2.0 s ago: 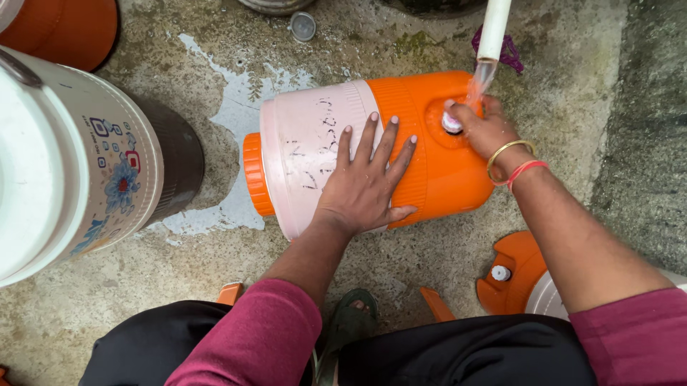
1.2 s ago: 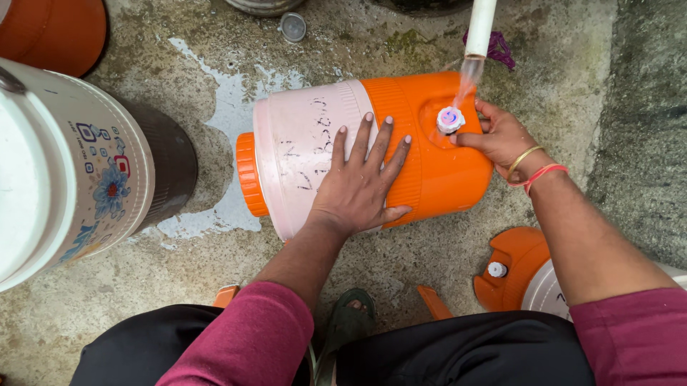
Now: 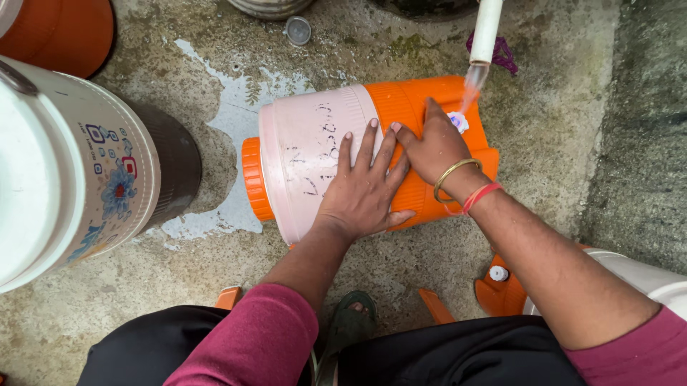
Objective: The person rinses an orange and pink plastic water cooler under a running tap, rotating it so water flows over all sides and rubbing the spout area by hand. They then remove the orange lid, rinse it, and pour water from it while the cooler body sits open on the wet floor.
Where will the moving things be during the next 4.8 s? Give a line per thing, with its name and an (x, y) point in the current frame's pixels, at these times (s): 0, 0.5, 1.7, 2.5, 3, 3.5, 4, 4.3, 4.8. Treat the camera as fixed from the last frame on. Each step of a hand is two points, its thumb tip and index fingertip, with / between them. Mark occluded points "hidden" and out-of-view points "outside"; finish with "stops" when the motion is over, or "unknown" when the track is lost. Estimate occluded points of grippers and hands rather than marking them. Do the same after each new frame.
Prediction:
left hand: (412, 214)/(404, 149) (414, 206)/(409, 134) (414, 214)/(409, 142) (413, 218)/(408, 149) (412, 219)/(409, 148) (412, 218)/(409, 147) (414, 214)/(410, 145) (414, 212)/(409, 142) (414, 206)/(409, 135)
right hand: (398, 128)/(431, 98) (463, 137)/(465, 145) (519, 82)/(511, 80) (466, 111)/(476, 106) (467, 110)/(468, 108) (469, 107)/(471, 108) (431, 110)/(466, 85) (418, 115)/(436, 88) (463, 142)/(462, 140)

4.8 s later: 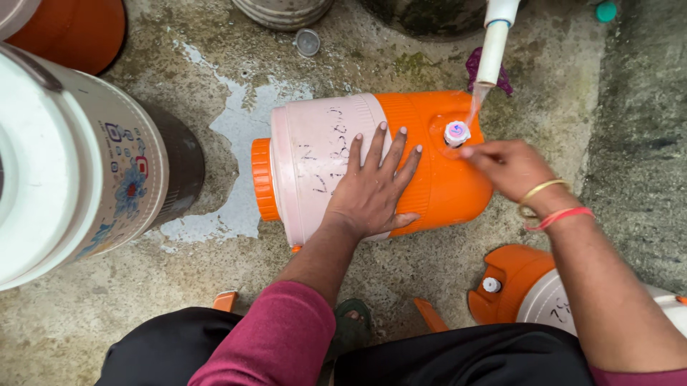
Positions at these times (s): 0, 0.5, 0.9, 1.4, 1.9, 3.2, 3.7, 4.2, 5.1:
right hand: (464, 157)/(462, 154) (450, 152)/(447, 151) (475, 155)/(473, 156) (463, 115)/(453, 129) (464, 122)/(450, 125) (427, 178)/(428, 132) (476, 153)/(478, 148) (496, 139)/(468, 139) (455, 124)/(457, 127)

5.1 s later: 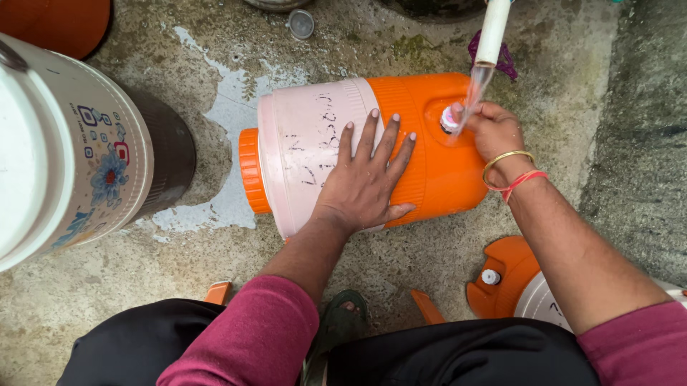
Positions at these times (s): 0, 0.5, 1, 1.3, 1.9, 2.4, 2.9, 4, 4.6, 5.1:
orange and pink plastic water cooler: (367, 153) (369, 155) (369, 155) (375, 168) (386, 157) (377, 151) (371, 149) stops
left hand: (415, 205)/(408, 134) (412, 213)/(409, 143) (414, 212)/(410, 142) (410, 235)/(413, 171) (408, 226)/(426, 169) (394, 151)/(389, 100) (392, 155)/(390, 105) (391, 157)/(384, 114) (391, 158)/(383, 114) (388, 161)/(382, 120)
right hand: (455, 109)/(457, 113) (432, 124)/(452, 113) (454, 145)/(458, 108) (472, 103)/(482, 96) (456, 115)/(466, 103) (430, 89)/(439, 114) (437, 112)/(444, 103) (406, 143)/(416, 103) (410, 139)/(417, 99) (411, 128)/(438, 103)

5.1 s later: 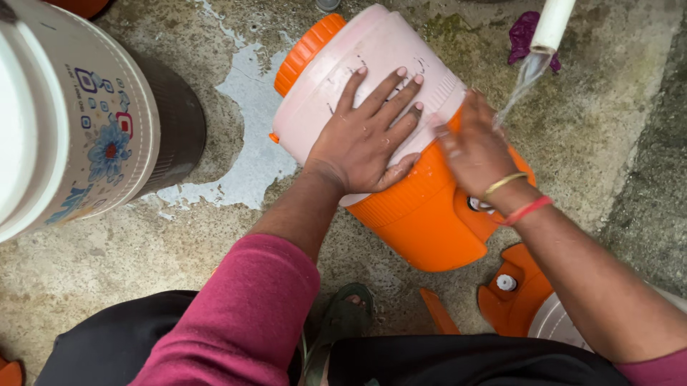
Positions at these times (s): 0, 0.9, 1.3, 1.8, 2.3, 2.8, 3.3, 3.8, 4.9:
orange and pink plastic water cooler: (395, 139) (397, 138) (421, 132) (426, 172) (437, 199) (435, 197) (426, 159) (427, 144) (436, 120)
left hand: (413, 153)/(411, 108) (414, 157)/(416, 112) (447, 66)/(385, 8) (464, 116)/(399, 58) (479, 156)/(435, 90) (503, 153)/(454, 76) (508, 204)/(554, 150) (395, 232)/(425, 122) (393, 173)/(446, 69)
right hand: (441, 118)/(473, 92) (454, 125)/(479, 99) (505, 122)/(485, 141) (493, 131)/(505, 124) (471, 119)/(478, 105) (542, 134)/(543, 118) (501, 223)/(484, 236) (487, 120)/(506, 97) (506, 94)/(530, 66)

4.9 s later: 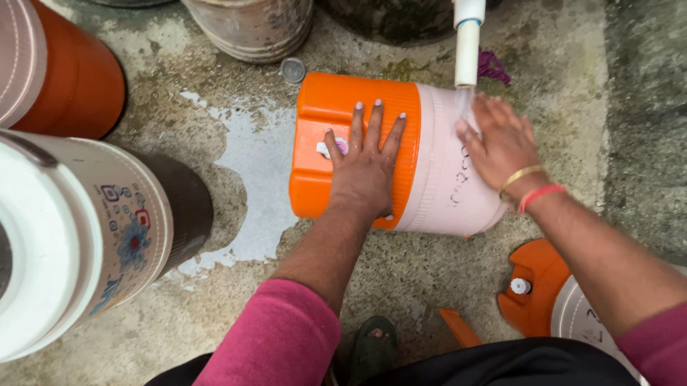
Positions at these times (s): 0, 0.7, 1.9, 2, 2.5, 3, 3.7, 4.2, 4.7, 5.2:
orange and pink plastic water cooler: (401, 155) (400, 157) (375, 161) (387, 161) (418, 175) (413, 176) (405, 176) (358, 213) (362, 216) (362, 221)
left hand: (377, 208)/(398, 113) (396, 151)/(438, 115) (402, 239)/(417, 201) (411, 243)/(434, 212) (408, 252)/(420, 205) (409, 251)/(414, 195) (408, 251)/(410, 193) (387, 257)/(370, 174) (379, 240)/(380, 175) (381, 247)/(387, 187)
right hand: (454, 122)/(471, 92) (451, 149)/(470, 146) (425, 166)/(432, 155) (444, 160)/(454, 148) (451, 145)/(496, 97) (445, 144)/(468, 126) (480, 120)/(514, 106) (435, 194)/(460, 187) (440, 127)/(438, 149) (431, 135)/(434, 159)

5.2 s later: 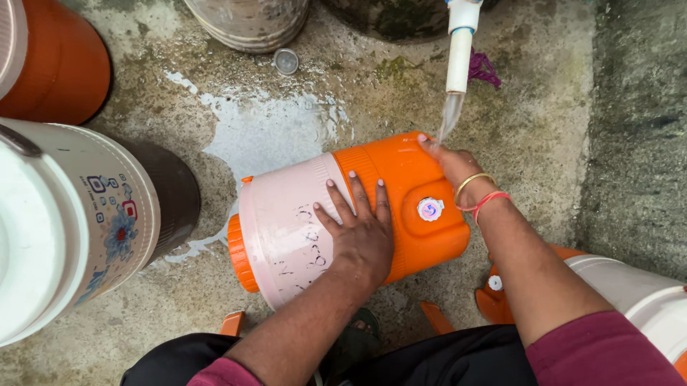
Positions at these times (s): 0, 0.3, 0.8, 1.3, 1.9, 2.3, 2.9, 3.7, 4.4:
orange and pink plastic water cooler: (350, 218) (350, 218) (346, 216) (362, 139) (359, 167) (359, 176) (361, 173) (358, 171) (359, 166)
left hand: (367, 244)/(375, 186) (343, 206)/(298, 161) (326, 205)/(253, 186) (328, 162)/(250, 117) (353, 212)/(346, 133) (347, 194)/(354, 141) (357, 191)/(363, 133) (347, 189)/(361, 130) (346, 193)/(343, 121)
right hand: (421, 136)/(422, 159) (423, 133)/(421, 145) (420, 129)/(418, 126) (478, 119)/(481, 98) (428, 138)/(445, 136) (400, 136)/(412, 127) (377, 146)/(373, 118) (411, 133)/(417, 122) (462, 133)/(461, 150)

